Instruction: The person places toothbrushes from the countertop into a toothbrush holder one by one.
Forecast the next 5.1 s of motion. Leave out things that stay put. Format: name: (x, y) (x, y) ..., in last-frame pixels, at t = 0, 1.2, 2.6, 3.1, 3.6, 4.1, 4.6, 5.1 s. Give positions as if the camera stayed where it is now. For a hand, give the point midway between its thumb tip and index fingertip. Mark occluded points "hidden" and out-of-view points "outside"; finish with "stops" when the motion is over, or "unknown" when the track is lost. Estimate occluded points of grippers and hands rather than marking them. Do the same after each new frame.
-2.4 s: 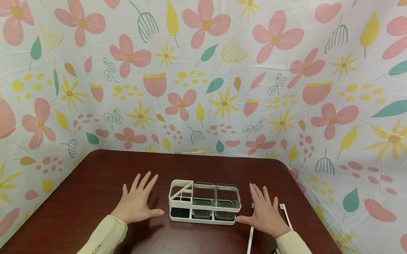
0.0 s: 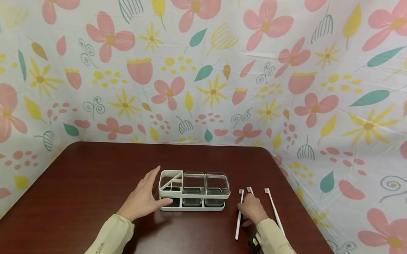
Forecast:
white toothbrush: (239, 214) (241, 214) (241, 184) (226, 170) (212, 161) (199, 161) (187, 163) (178, 169)
right hand: (249, 207) (249, 205) (250, 171) (240, 159) (226, 153) (212, 154) (198, 156) (186, 162)

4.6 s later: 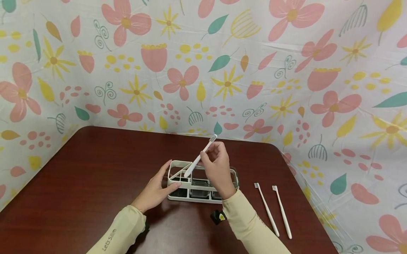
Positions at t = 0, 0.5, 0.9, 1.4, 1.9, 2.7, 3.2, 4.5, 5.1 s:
white toothbrush: (200, 157) (190, 162) (186, 166) (185, 170) stops
right hand: (211, 150) (198, 156) (193, 160) (190, 165) (188, 167) (187, 168) (187, 167) (191, 161) (234, 145)

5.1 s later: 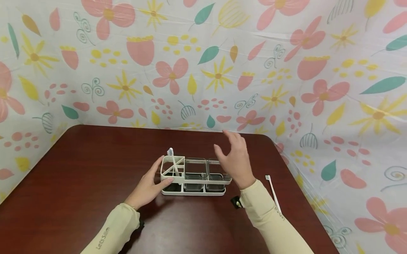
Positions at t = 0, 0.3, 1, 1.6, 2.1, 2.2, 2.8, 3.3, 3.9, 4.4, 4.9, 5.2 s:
white toothbrush: (260, 198) (260, 198) (260, 198) (260, 198) (260, 198) (260, 198) (260, 198) (260, 196) (255, 187) (250, 179) (247, 174) (242, 172)
right hand: (225, 138) (239, 140) (259, 161) (261, 181) (263, 188) (263, 188) (262, 186) (263, 186) (261, 176) (258, 167) (255, 162) (251, 160)

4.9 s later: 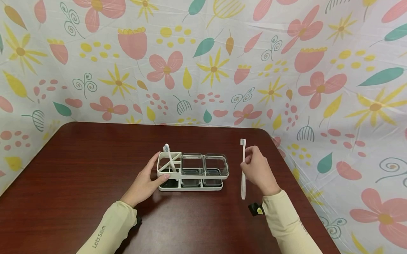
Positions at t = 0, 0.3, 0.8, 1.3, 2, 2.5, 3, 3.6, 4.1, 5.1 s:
white toothbrush: (244, 169) (239, 167) (231, 163) (219, 160) (201, 153) (195, 148) (188, 148) (181, 154) (179, 155) (173, 163)
right hand: (252, 157) (248, 155) (240, 150) (227, 146) (212, 141) (206, 139) (196, 141) (189, 146) (186, 148) (178, 155)

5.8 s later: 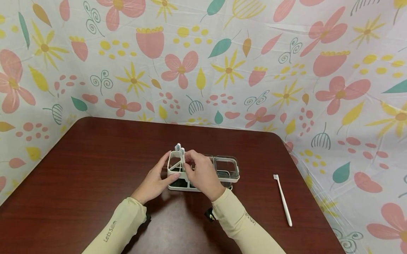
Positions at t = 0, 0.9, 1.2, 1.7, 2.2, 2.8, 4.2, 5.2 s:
right hand: (190, 161) (190, 163) (189, 162) (189, 162) (190, 161) (206, 151) (272, 158) (284, 180)

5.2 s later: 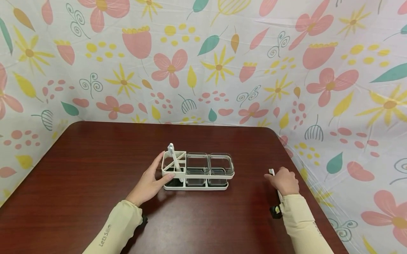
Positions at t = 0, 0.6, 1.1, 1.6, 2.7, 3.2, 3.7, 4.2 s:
white toothbrush: (279, 193) (279, 193) (279, 193) (278, 191) (275, 188) (271, 181) (267, 173) (264, 167)
right hand: (279, 174) (276, 180) (278, 179) (281, 180) (279, 176) (278, 169) (276, 159) (275, 153)

